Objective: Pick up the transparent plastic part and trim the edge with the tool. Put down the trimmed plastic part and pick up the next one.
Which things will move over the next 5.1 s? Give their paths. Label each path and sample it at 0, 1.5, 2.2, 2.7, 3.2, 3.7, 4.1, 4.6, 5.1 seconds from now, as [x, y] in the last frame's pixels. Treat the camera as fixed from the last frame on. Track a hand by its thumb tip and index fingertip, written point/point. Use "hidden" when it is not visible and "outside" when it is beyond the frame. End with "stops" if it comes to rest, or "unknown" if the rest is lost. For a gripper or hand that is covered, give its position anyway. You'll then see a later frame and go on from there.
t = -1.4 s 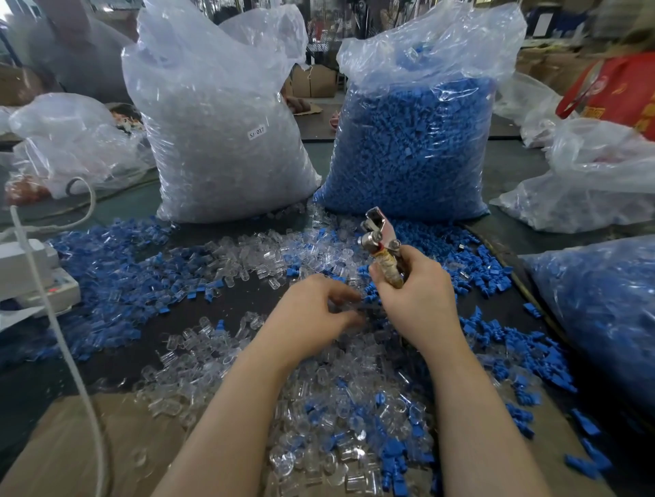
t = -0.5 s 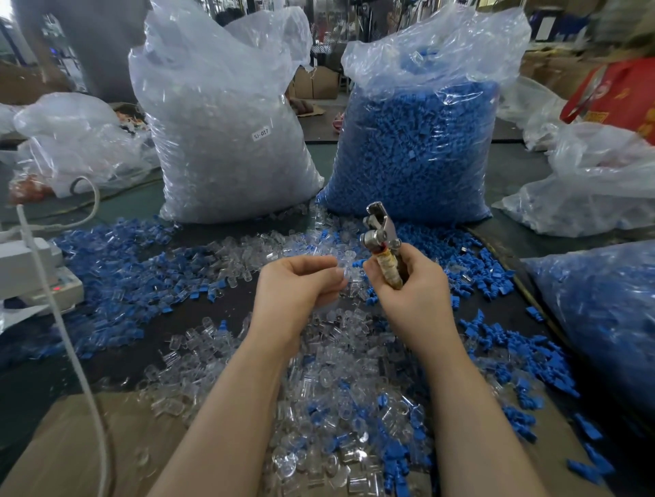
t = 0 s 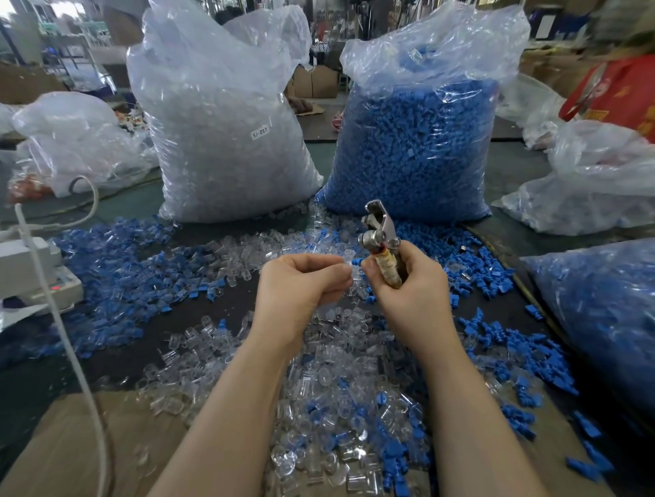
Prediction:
metal trimming pliers: [382, 242] [370, 262] [368, 264] [377, 256] [383, 255] [396, 261] [370, 276] [369, 276] [387, 248]
transparent plastic part: [350, 270] [343, 254] [344, 252] [258, 249] hidden hidden hidden hidden hidden
left hand: [352, 271]/[345, 266] [336, 252]/[336, 247] [339, 250]/[338, 247] [259, 248]/[258, 242] [201, 285]/[183, 271] [345, 296]/[352, 288] [353, 303]/[348, 299] [354, 305]/[350, 307] [329, 282]/[352, 273]
right hand: [362, 261]/[374, 271] [366, 285]/[363, 276] [377, 297]/[365, 289] [380, 287]/[374, 283] [384, 285]/[385, 287] [402, 281]/[408, 286] [376, 291]/[386, 290] [375, 292]/[385, 288] [379, 274]/[388, 267]

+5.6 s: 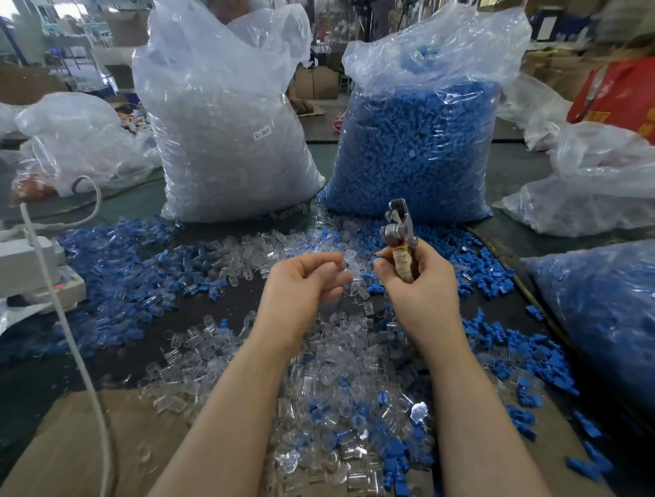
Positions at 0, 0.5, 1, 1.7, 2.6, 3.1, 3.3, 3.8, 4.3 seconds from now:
metal trimming pliers: [400, 238] [390, 238] [390, 238] [380, 243] [370, 264] [369, 265] [369, 265] [378, 260] [390, 256]
transparent plastic part: [344, 270] [341, 264] [354, 264] [355, 262] [347, 253] [346, 253] [346, 253] [283, 256] hidden
left hand: [331, 267]/[343, 257] [339, 261]/[337, 260] [355, 266]/[353, 265] [355, 260]/[352, 266] [340, 252]/[342, 252] [338, 252]/[340, 252] [338, 252]/[340, 254] [279, 250]/[278, 249] [183, 290]/[182, 289]
right hand: [375, 259]/[380, 262] [362, 258]/[370, 262] [361, 258]/[370, 261] [361, 263]/[362, 266] [366, 292]/[360, 281] [378, 299]/[367, 291] [377, 298]/[366, 291] [380, 290]/[378, 286] [387, 281]/[394, 284]

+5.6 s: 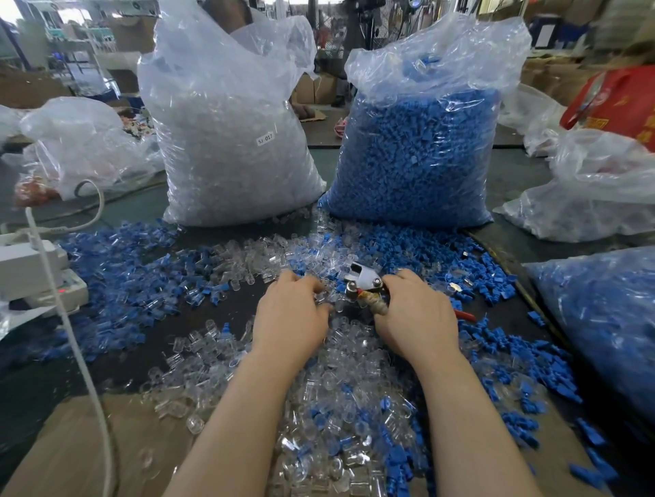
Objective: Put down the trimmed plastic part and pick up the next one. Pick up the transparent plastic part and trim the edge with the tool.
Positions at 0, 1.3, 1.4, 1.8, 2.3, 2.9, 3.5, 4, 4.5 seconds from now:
metal trimming pliers: [366, 285] [399, 245] [396, 246] [383, 252] [386, 249] [381, 251] [378, 264] [371, 271] [368, 273]
transparent plastic part: hidden [333, 272] [335, 271] [341, 272] [349, 268] [353, 265] [341, 256] [347, 257] [346, 258]
left hand: [328, 297]/[320, 280] [329, 275]/[329, 266] [331, 274]/[333, 268] [336, 274]/[336, 263] [354, 268]/[342, 251] [356, 270]/[352, 250] [344, 262]/[330, 243] stops
right hand: [374, 303]/[383, 296] [368, 264]/[380, 269] [368, 265]/[378, 269] [358, 270]/[368, 274] [362, 265]/[371, 271] [362, 269]/[367, 273] [368, 282]/[370, 282] [365, 295]/[364, 289] [375, 304]/[362, 292]

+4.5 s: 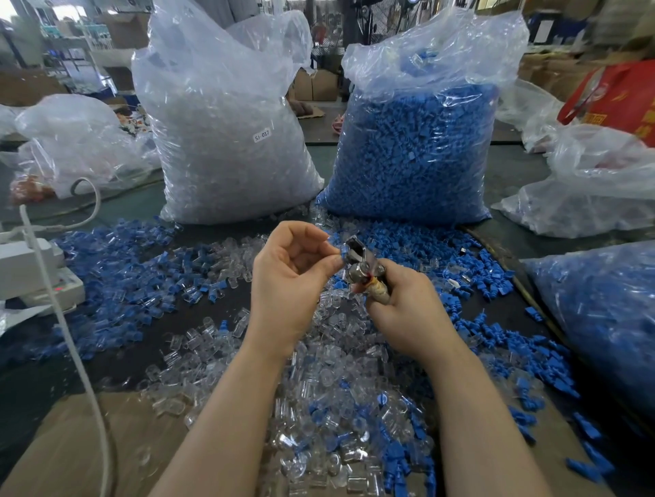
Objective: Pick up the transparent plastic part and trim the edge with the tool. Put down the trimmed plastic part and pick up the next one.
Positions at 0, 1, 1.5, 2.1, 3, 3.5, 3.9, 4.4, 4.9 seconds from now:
metal trimming pliers: [365, 270] [380, 273] [365, 283] [364, 274] [395, 240] [390, 242] [382, 245] [374, 262] [368, 268]
left hand: [341, 262]/[328, 242] [192, 289]/[190, 277] [309, 286]/[319, 270] [299, 298]/[302, 294] [352, 268]/[348, 260] [357, 263]/[354, 256] [358, 258]/[352, 257] [344, 255]/[343, 251] [341, 260]/[341, 255]
right hand: [373, 300]/[359, 288] [383, 286]/[396, 296] [368, 293]/[378, 300] [368, 289]/[376, 289] [361, 257]/[366, 255] [360, 254]/[367, 253] [361, 262]/[362, 262] [362, 283]/[363, 278] [365, 295]/[358, 289]

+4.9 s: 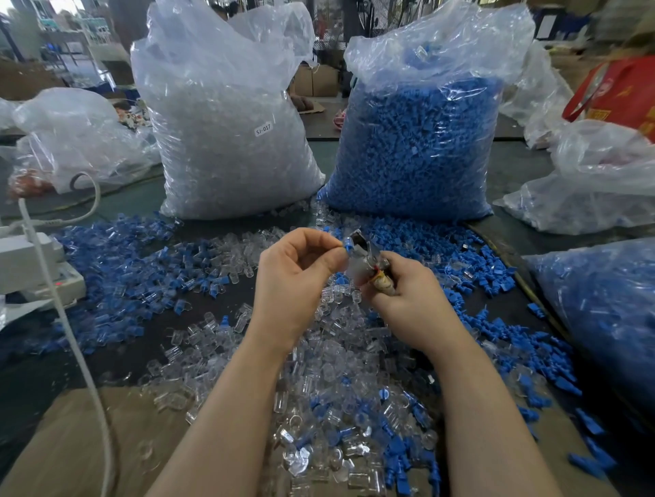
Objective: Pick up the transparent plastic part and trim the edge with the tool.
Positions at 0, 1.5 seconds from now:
metal trimming pliers: [369, 263] [399, 254]
left hand: [343, 255]/[343, 250] [194, 286]/[173, 283]
right hand: [367, 291]/[360, 284] [392, 275]/[400, 280]

